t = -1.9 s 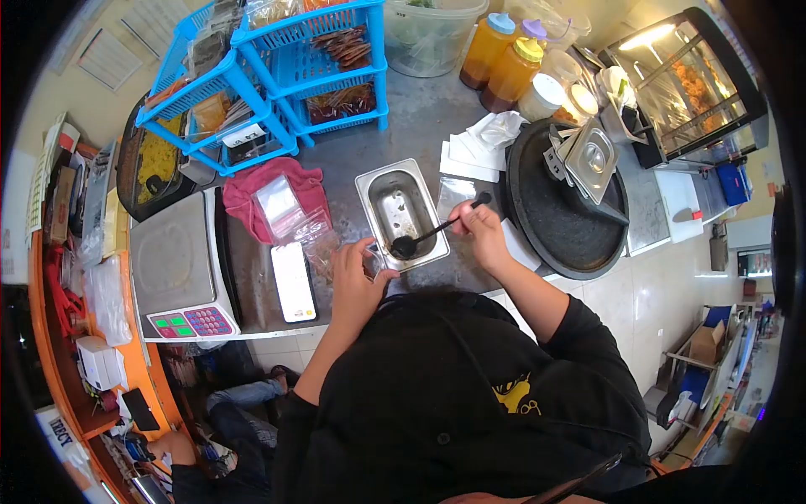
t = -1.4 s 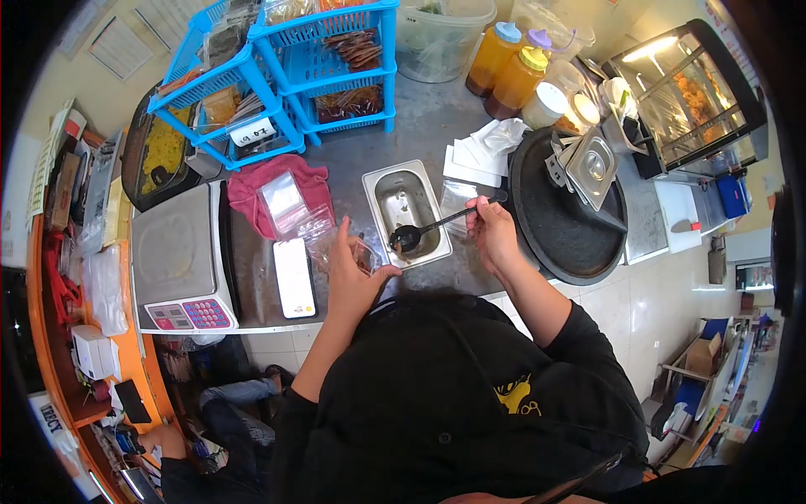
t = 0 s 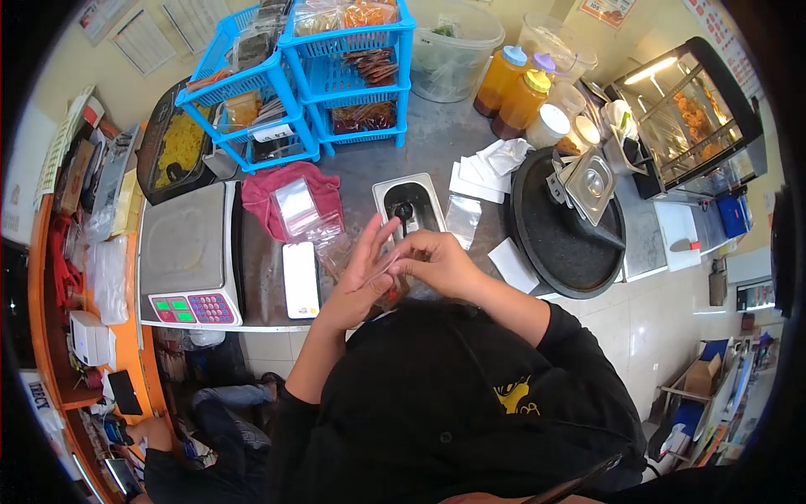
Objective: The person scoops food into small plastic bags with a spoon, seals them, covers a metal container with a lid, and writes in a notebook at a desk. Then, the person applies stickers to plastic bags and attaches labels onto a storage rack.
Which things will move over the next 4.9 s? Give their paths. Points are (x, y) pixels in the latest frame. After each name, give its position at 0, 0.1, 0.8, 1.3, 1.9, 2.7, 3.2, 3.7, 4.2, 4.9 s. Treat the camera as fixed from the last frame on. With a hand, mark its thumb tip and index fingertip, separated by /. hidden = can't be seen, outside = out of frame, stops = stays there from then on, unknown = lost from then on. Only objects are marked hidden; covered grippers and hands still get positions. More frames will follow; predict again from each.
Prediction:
rectangular steel pan: (409, 213) (409, 213) (409, 213) (412, 221) (429, 189) stops
small clear bag of food: (394, 280) (395, 275) (398, 284) (355, 289) (356, 282) (349, 265) (351, 266) (350, 261) (311, 235) (256, 165)
small clear bag of food: (332, 253) (332, 253) (332, 253) (332, 253) (332, 253) (336, 256) (341, 260) (342, 254) (306, 227) (253, 162)
small clear bag of food: (325, 233) (325, 233) (325, 233) (325, 233) (325, 233) (325, 233) (322, 232) (340, 255) (303, 226) (249, 162)
left hand: (391, 269)/(380, 219) (387, 265)/(386, 235) (382, 271)/(386, 268) (341, 279)/(344, 278) (342, 269)/(336, 270) (322, 260)/(310, 244) (310, 231)/(303, 225) (330, 264)/(325, 256) (287, 226)/(284, 220) (250, 160)/(251, 152)
right hand: (396, 265)/(392, 257) (394, 261)/(391, 255) (400, 272)/(398, 263) (440, 232)/(444, 234) (366, 267)/(368, 251) (347, 255)/(349, 249) (350, 257)/(346, 247) (353, 253)/(352, 252) (352, 236)/(348, 224) (366, 256)/(362, 258)

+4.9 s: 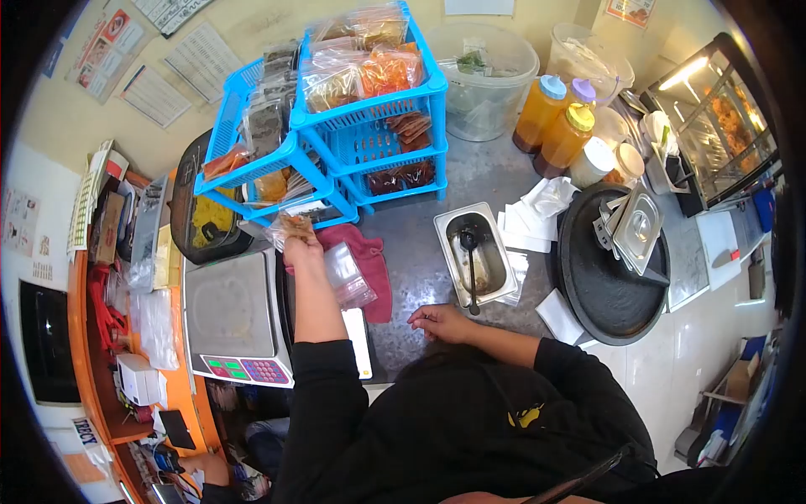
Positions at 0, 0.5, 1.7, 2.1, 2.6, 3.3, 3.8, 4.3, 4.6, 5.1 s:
rectangular steel pan: (476, 255) (476, 255) (476, 255) (476, 255) (472, 255) (613, 230) (713, 282) (716, 312) (721, 295) (722, 255)
left hand: (287, 225)/(286, 216) (292, 201)/(293, 196) (324, 202)/(319, 196) (335, 253)/(335, 250) (374, 303)/(370, 294) (406, 320)/(402, 305) (452, 316)/(451, 297) (549, 304)/(555, 287) (630, 266)/(627, 245) (641, 227)/(626, 209)
right hand: (415, 324)/(410, 324) (415, 324)/(411, 324) (417, 325)/(410, 324) (465, 331)/(453, 334) (507, 286)/(503, 273) (640, 286)/(636, 268) (708, 334)/(708, 320) (707, 361)/(709, 347) (716, 342)/(716, 329) (730, 296)/(726, 284)

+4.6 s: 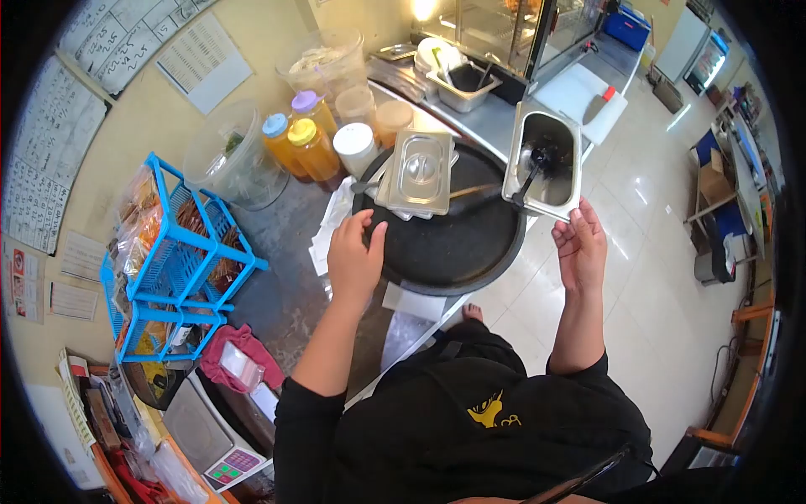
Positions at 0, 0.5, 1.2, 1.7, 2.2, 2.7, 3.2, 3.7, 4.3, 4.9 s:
rectangular steel pan: (544, 159) (528, 120) (495, 118) (436, 140) (412, 157) (422, 159) (416, 155) (409, 160) stops
stacked steel lids: (421, 171) (424, 168) (424, 171) (330, 170) (358, 150) (406, 106) (359, 132) (278, 199) (322, 218) (433, 111)
left hand: (383, 230)/(369, 214) (410, 172)/(384, 171) (405, 168)/(390, 166) (311, 187)/(307, 190) (329, 164)/(322, 165) (383, 114)/(368, 118) (346, 151)/(343, 155) (283, 236)/(283, 232) (321, 257)/(313, 257) (402, 160)/(368, 158)
right hand: (578, 211)/(572, 195) (576, 145)/(565, 136) (549, 129)/(536, 123) (490, 154)/(480, 149) (418, 189)/(417, 171) (414, 181)/(414, 173) (429, 167)/(426, 167) (395, 230)/(394, 215) (364, 139)/(344, 137) (457, 97)/(451, 83)

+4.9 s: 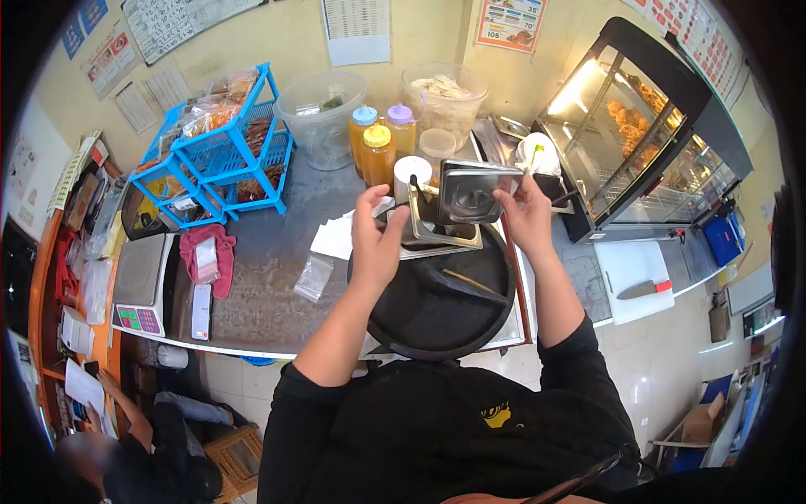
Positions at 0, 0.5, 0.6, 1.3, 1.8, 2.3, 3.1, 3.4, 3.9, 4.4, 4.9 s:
stacked steel lids: (477, 193) (464, 211) (464, 212) (468, 221) (483, 154) (558, 218) hidden hidden hidden hidden hidden
left hand: (405, 210)/(385, 191) (332, 253)/(321, 239) (326, 258)/(316, 245) (307, 273)/(300, 260) (248, 317)/(245, 306) (218, 377)/(217, 371) (188, 379)/(189, 374) (172, 384)/(175, 380) (234, 452)/(236, 456) (186, 439)/(190, 438) (92, 405)/(92, 401)
right hand: (499, 194)/(504, 179) (474, 218)/(483, 205) (477, 219)/(489, 202) (493, 223)/(498, 218) (512, 152)/(513, 155) (576, 231)/(575, 235) (529, 234)/(533, 230) (312, 254)/(313, 247) (182, 350)/(180, 338) (101, 406)/(96, 399) (92, 406)/(87, 400)

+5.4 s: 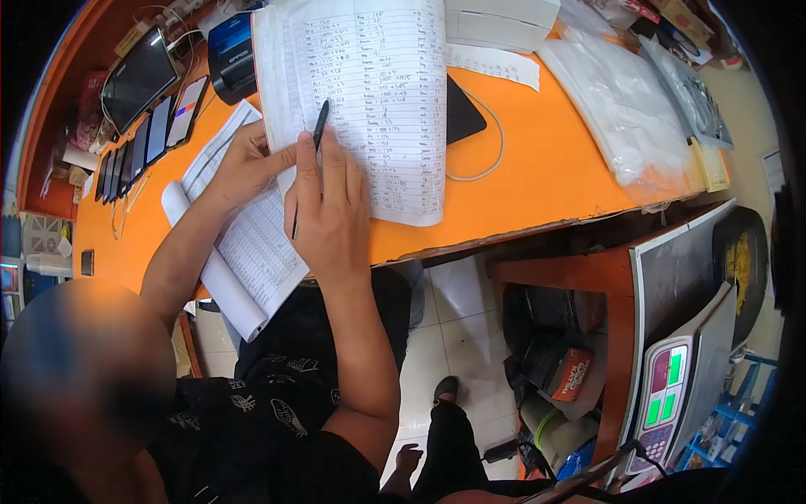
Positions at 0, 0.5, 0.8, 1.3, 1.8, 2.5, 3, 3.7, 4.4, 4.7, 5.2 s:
left hand: (301, 150)/(313, 129) (301, 150)/(313, 131) (302, 158)/(315, 141) (410, 433)/(408, 429) (404, 439)/(403, 437) (400, 441)/(399, 437) (410, 450)/(408, 446) (402, 455)/(401, 451) outside outside outside
right hand: (300, 178)/(313, 135) (305, 177)/(310, 134) (306, 176)/(314, 134) (597, 497)/(622, 481) (599, 494)/(615, 486) (600, 486)/(614, 487) (601, 489)/(614, 486) outside unknown

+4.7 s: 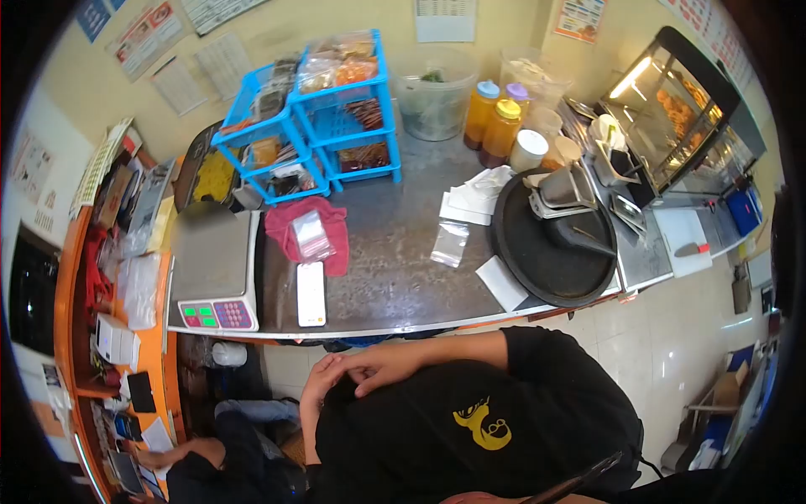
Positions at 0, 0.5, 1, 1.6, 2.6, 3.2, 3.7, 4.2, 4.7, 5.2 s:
bunch of empty clear bags: (450, 243) (450, 243) (450, 243) (448, 234) (445, 237) (450, 194) (392, 247) (386, 236) (391, 261) (382, 264)
empty clear bag: hidden hidden hidden hidden hidden (460, 246) (460, 246) (445, 236) (396, 211) (378, 248)
left hand: (339, 357)/(347, 358) (316, 322)/(324, 322) (285, 290)/(293, 291) (299, 277)/(307, 277) (361, 280)/(368, 277) (362, 270)/(367, 263) (382, 251)/(381, 253) (377, 246)/(377, 249) (372, 250)/(375, 253) (374, 254)/(379, 249)
right hand: (358, 392)/(337, 386) (478, 322)/(433, 307) (373, 232)/(380, 224) (427, 252)/(443, 237) (445, 236)/(460, 223) (444, 196)/(451, 192) (400, 251)/(402, 234) (451, 243)/(457, 243) (405, 217)/(407, 209) (386, 245)/(390, 242)

